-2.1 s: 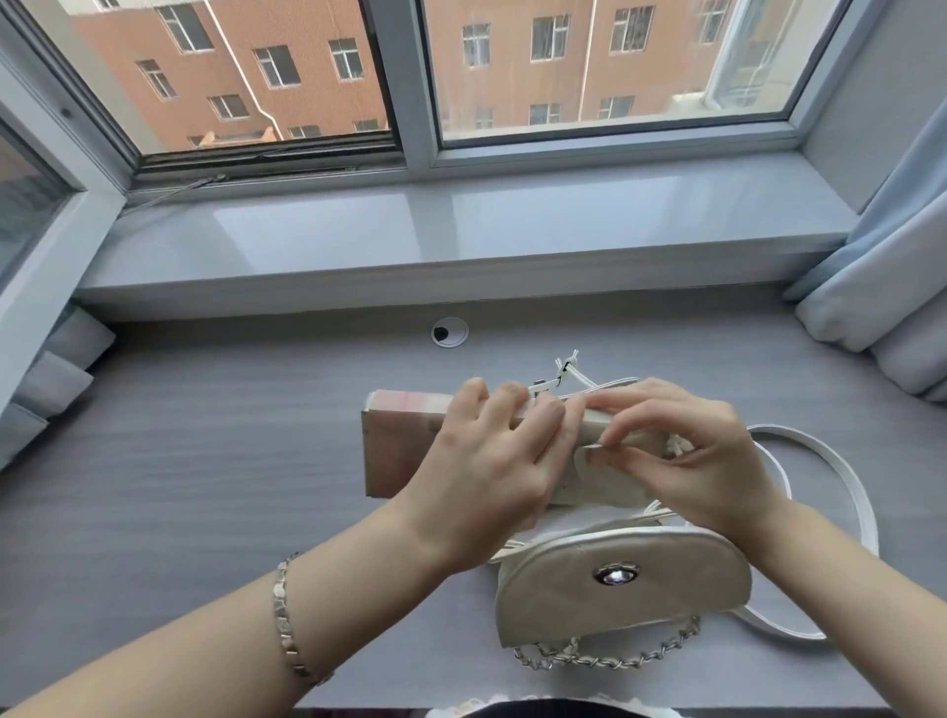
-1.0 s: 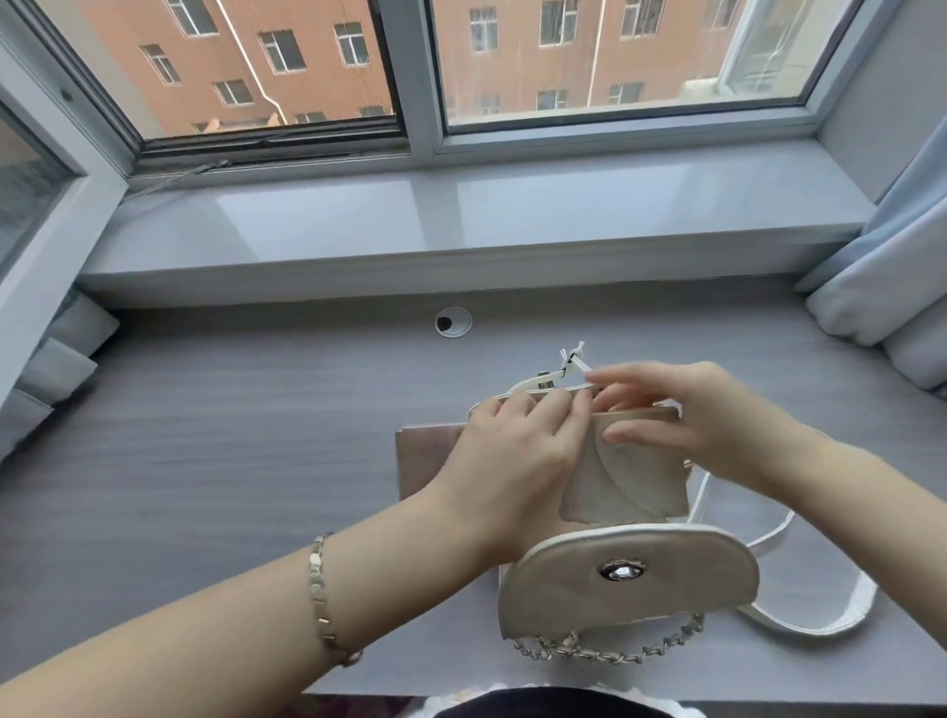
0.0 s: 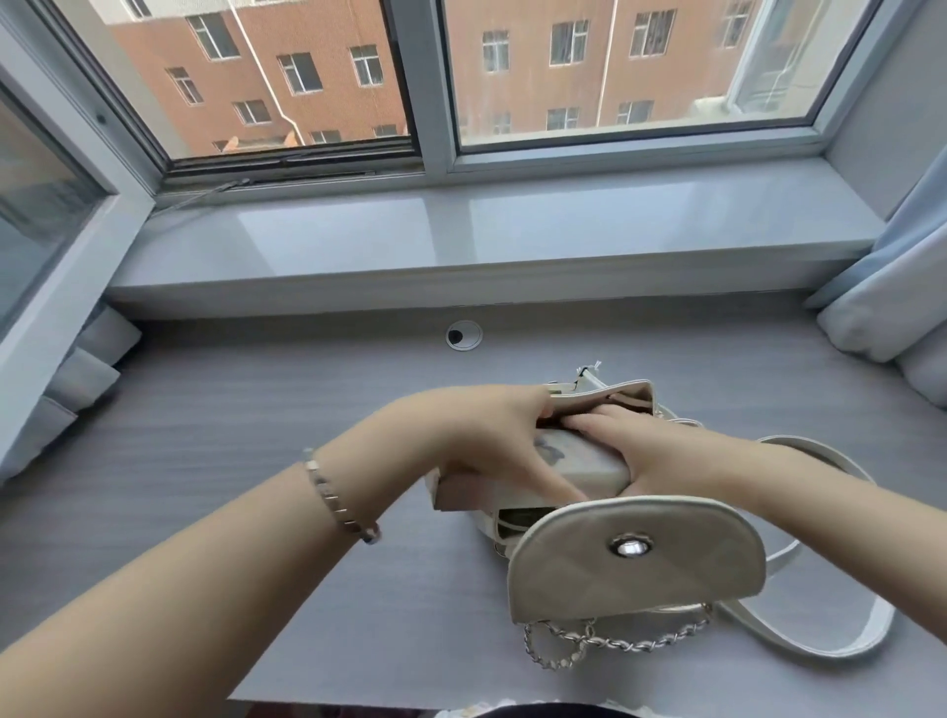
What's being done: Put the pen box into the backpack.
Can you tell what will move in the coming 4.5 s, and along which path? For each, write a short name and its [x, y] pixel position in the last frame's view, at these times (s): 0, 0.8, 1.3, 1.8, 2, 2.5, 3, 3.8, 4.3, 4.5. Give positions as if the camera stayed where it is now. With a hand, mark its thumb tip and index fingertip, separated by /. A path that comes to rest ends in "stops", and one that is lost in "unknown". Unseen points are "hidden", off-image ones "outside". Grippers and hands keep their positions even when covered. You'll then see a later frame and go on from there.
pink and cream pen box: [570, 463] [605, 450] [605, 481] [598, 469] [601, 466] [589, 465] [601, 482] [601, 464] hidden hidden
white quilted backpack: [610, 518] [610, 518] [610, 518] [612, 516] [615, 513] [607, 497] [613, 547] [616, 521] [548, 454] [549, 449]
left hand: [588, 503]/[556, 424] [608, 484]/[597, 386] [540, 495]/[509, 423] [523, 531]/[502, 517] [520, 524]/[503, 525] [520, 511]/[484, 497] [521, 568]/[498, 567] [459, 455]/[494, 455] [473, 509]/[473, 438] [495, 523]/[480, 442]
right hand: [571, 506]/[541, 413] [568, 489]/[565, 383] [552, 532]/[547, 431] [552, 522]/[555, 424] [553, 517]/[562, 419] [547, 505]/[535, 416] [546, 572]/[552, 459] [705, 413]/[675, 402] [615, 500]/[604, 460] [525, 511]/[556, 467]

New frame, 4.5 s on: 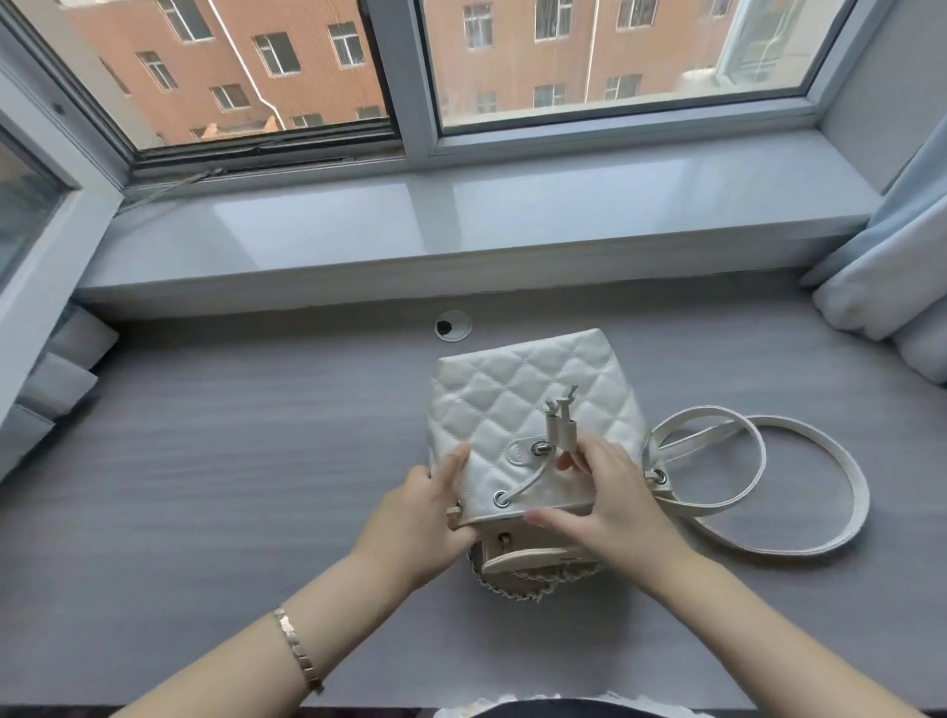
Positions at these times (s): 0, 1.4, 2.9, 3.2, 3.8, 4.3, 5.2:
white quilted backpack: [540, 449] [560, 457] [559, 466] [554, 457] [550, 456] [556, 454] [540, 444]
left hand: [489, 520]/[471, 438] [591, 450]/[602, 425] [652, 453]/[631, 456] [589, 508]/[588, 468] [610, 506]/[612, 505] [520, 430]/[458, 381] [565, 452]/[566, 438]
right hand: [519, 510]/[549, 463] [537, 501]/[601, 548] [560, 511]/[567, 516] [551, 503]/[547, 494] [571, 506]/[596, 523] [562, 486]/[574, 479] [549, 478]/[559, 473]

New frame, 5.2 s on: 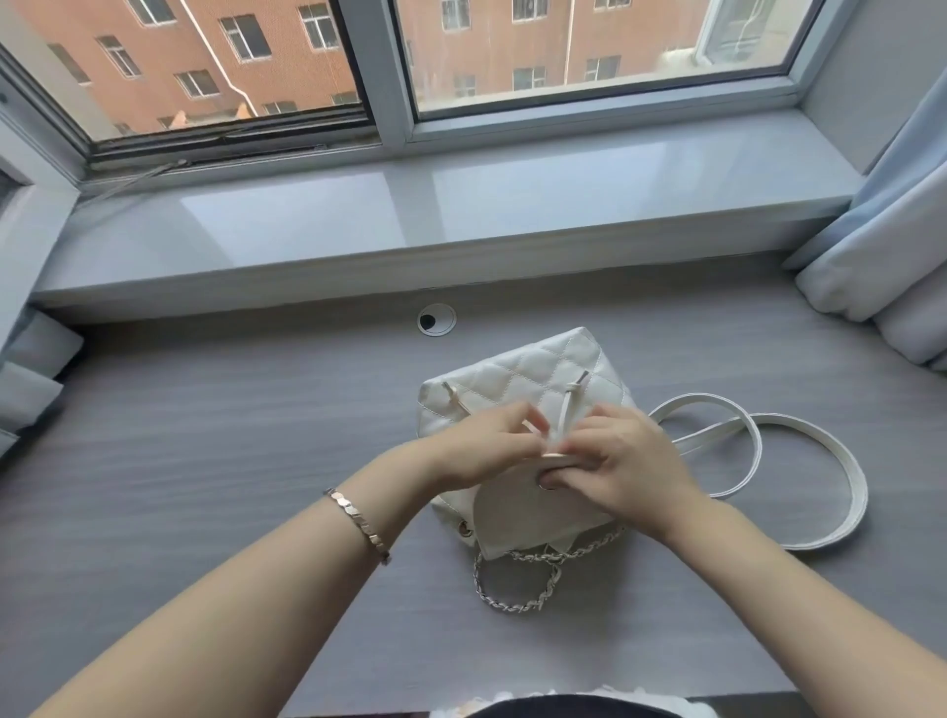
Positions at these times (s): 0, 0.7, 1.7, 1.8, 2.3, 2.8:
white quilted backpack: [528, 444] [528, 443] [533, 450] [532, 449] [534, 446] [704, 383]
left hand: [555, 449]/[555, 433] [540, 450]/[524, 418] [539, 459]/[527, 432] [546, 460]/[529, 438] [508, 477]/[450, 448] [701, 394]/[595, 359]
right hand: [539, 477]/[549, 470] [549, 464]/[546, 442] [540, 472]/[555, 513] [537, 470]/[556, 506] [579, 417]/[607, 401] [787, 336]/[765, 365]

